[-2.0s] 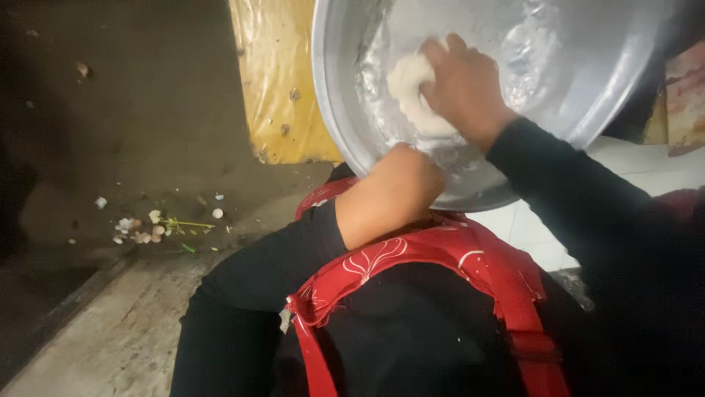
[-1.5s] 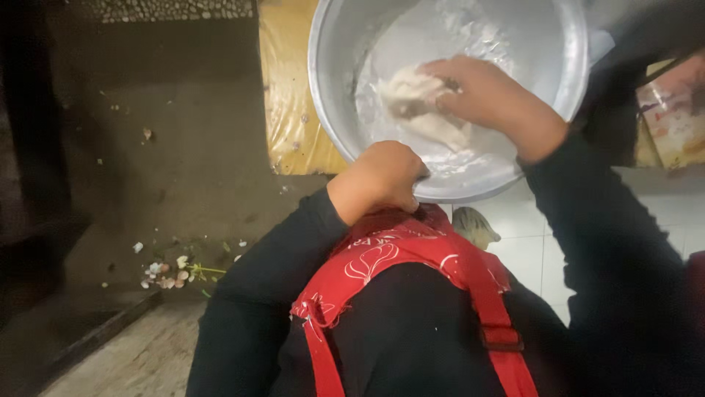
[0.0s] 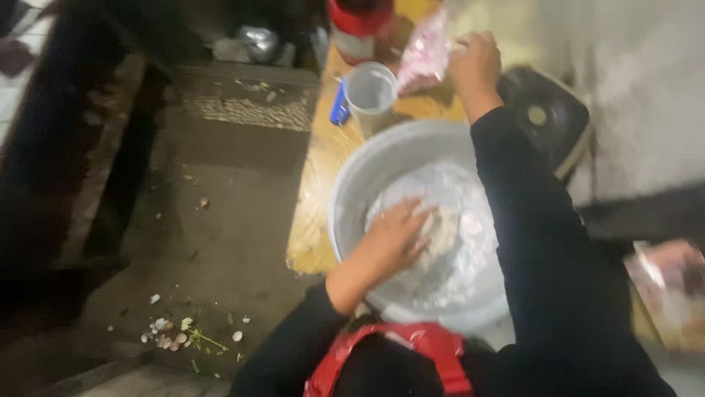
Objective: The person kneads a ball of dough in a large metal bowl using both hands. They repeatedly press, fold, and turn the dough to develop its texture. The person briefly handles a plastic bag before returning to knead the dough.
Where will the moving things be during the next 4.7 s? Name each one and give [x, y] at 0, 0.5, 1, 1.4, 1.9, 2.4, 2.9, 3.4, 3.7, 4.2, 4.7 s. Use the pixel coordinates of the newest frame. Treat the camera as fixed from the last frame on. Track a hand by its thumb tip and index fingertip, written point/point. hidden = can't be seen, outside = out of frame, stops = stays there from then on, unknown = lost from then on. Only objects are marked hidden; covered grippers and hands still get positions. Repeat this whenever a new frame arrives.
ball of white dough: [434, 237] [427, 235] [414, 254] stops
pink-printed flour bag: [424, 55] [422, 61] [462, 191] [447, 294] [441, 271] [420, 254] [383, 224] [365, 226] [393, 222] [404, 238] [368, 211]
left hand: [428, 241]/[435, 205] [419, 224]/[421, 197] [410, 163]/[440, 154] [422, 230]/[450, 222] [398, 222]/[417, 211] [387, 218]/[408, 210] [343, 217]/[363, 182] [351, 212]/[378, 189] [363, 210]/[394, 190] [363, 210]/[394, 191] [326, 204]/[361, 181]
right hand: [457, 50]/[460, 44] [438, 32]/[443, 32] [473, 142]/[479, 124] [483, 345]/[476, 319] [487, 264]/[471, 245] [437, 244]/[431, 239] [456, 233]/[450, 215] [444, 243]/[445, 232] [461, 232]/[464, 221] [413, 250]/[415, 235] [469, 212]/[466, 196]

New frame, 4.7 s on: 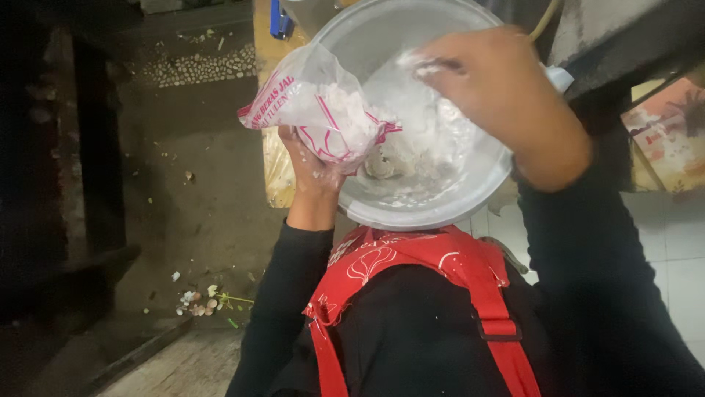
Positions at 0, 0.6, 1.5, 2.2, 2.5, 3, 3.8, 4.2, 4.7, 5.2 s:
pink-printed flour bag: [322, 110] [339, 103] [251, 105] outside outside outside outside outside outside outside
left hand: [279, 119]/[315, 86] [288, 114]/[326, 77] [213, 191]/[181, 131] outside outside outside outside outside unknown
right hand: [431, 77]/[425, 61] [409, 141]/[407, 98] [306, 44]/[290, 33] outside outside outside outside outside outside outside

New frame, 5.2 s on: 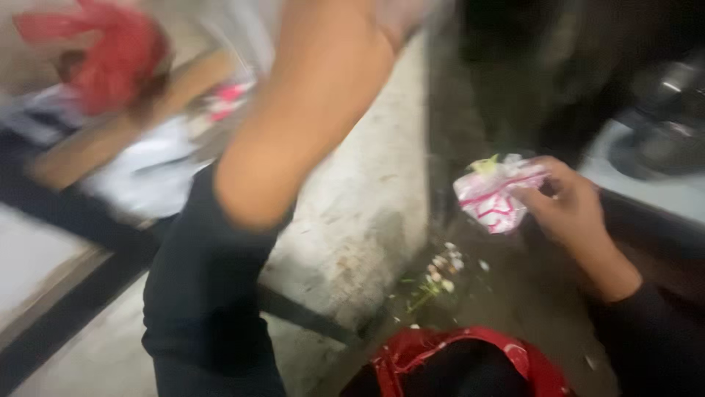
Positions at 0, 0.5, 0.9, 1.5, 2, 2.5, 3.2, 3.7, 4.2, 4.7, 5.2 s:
pink-printed flour bag: [496, 195] [696, 327] outside outside outside outside outside outside hidden outside outside
clear plastic bag: [397, 115] [693, 181] outside outside outside outside outside outside outside outside outside
right hand: [514, 193]/[517, 177] outside outside outside outside outside outside outside unknown

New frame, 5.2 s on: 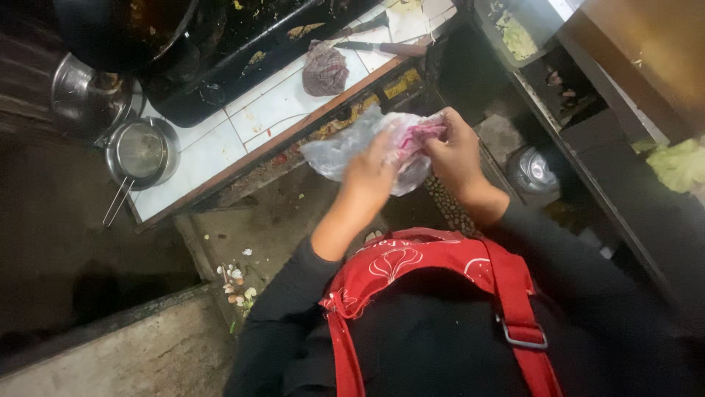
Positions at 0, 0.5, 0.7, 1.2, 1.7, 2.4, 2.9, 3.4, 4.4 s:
pink-printed flour bag: [412, 141] [383, 181] [374, 186] [354, 195] [279, 237] [170, 233] [104, 230] [69, 189] outside
clear plastic bag: [358, 149] [379, 182] [371, 170] [353, 183] [238, 196] [163, 220] [136, 226] [22, 131] outside
left hand: [395, 158]/[396, 127] [375, 129]/[377, 103] [351, 131]/[340, 101] [305, 166]/[298, 127] [307, 232]/[270, 186] [193, 246]/[206, 233] [162, 232]/[170, 233] [22, 170]/[6, 155] outside
right hand: [420, 137]/[422, 132] [397, 158]/[388, 147] [402, 153]/[396, 148] [334, 161]/[325, 147] [216, 203]/[206, 198] [138, 197]/[136, 204] [137, 224]/[117, 208] [53, 116]/[43, 115] outside

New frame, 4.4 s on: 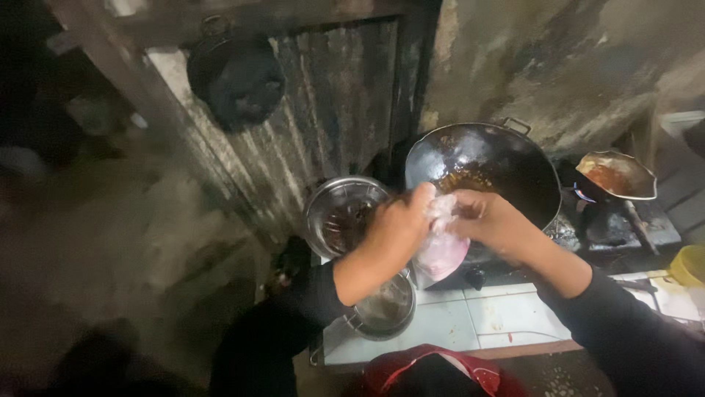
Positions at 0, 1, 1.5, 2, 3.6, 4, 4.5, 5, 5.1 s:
pink-printed flour bag: [441, 254] [451, 224] [463, 204] hidden hidden hidden hidden hidden hidden
clear plastic bag: [439, 240] [455, 205] [471, 191] hidden hidden hidden hidden hidden hidden
left hand: [431, 219]/[428, 199] [447, 176]/[446, 145] [470, 172]/[487, 152] unknown
right hand: [446, 226]/[439, 211] [473, 181]/[475, 118] [504, 153]/[506, 129] outside [684, 292]/[697, 296] [620, 288]/[623, 287] [593, 281]/[596, 281] [598, 274]/[599, 280] [598, 274]/[597, 282]

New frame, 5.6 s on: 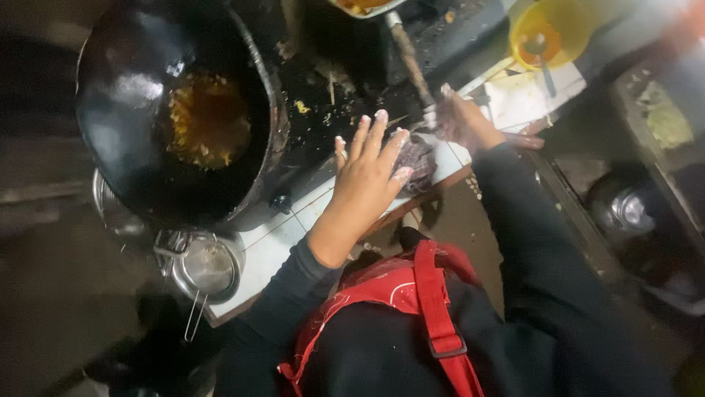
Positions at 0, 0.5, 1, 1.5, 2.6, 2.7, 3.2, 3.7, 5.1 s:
left hand: [408, 174]/[402, 134] [492, 243]/[475, 238] outside outside outside outside outside outside outside
right hand: [444, 91]/[428, 109] [558, 233]/[536, 238] outside outside outside outside outside outside outside

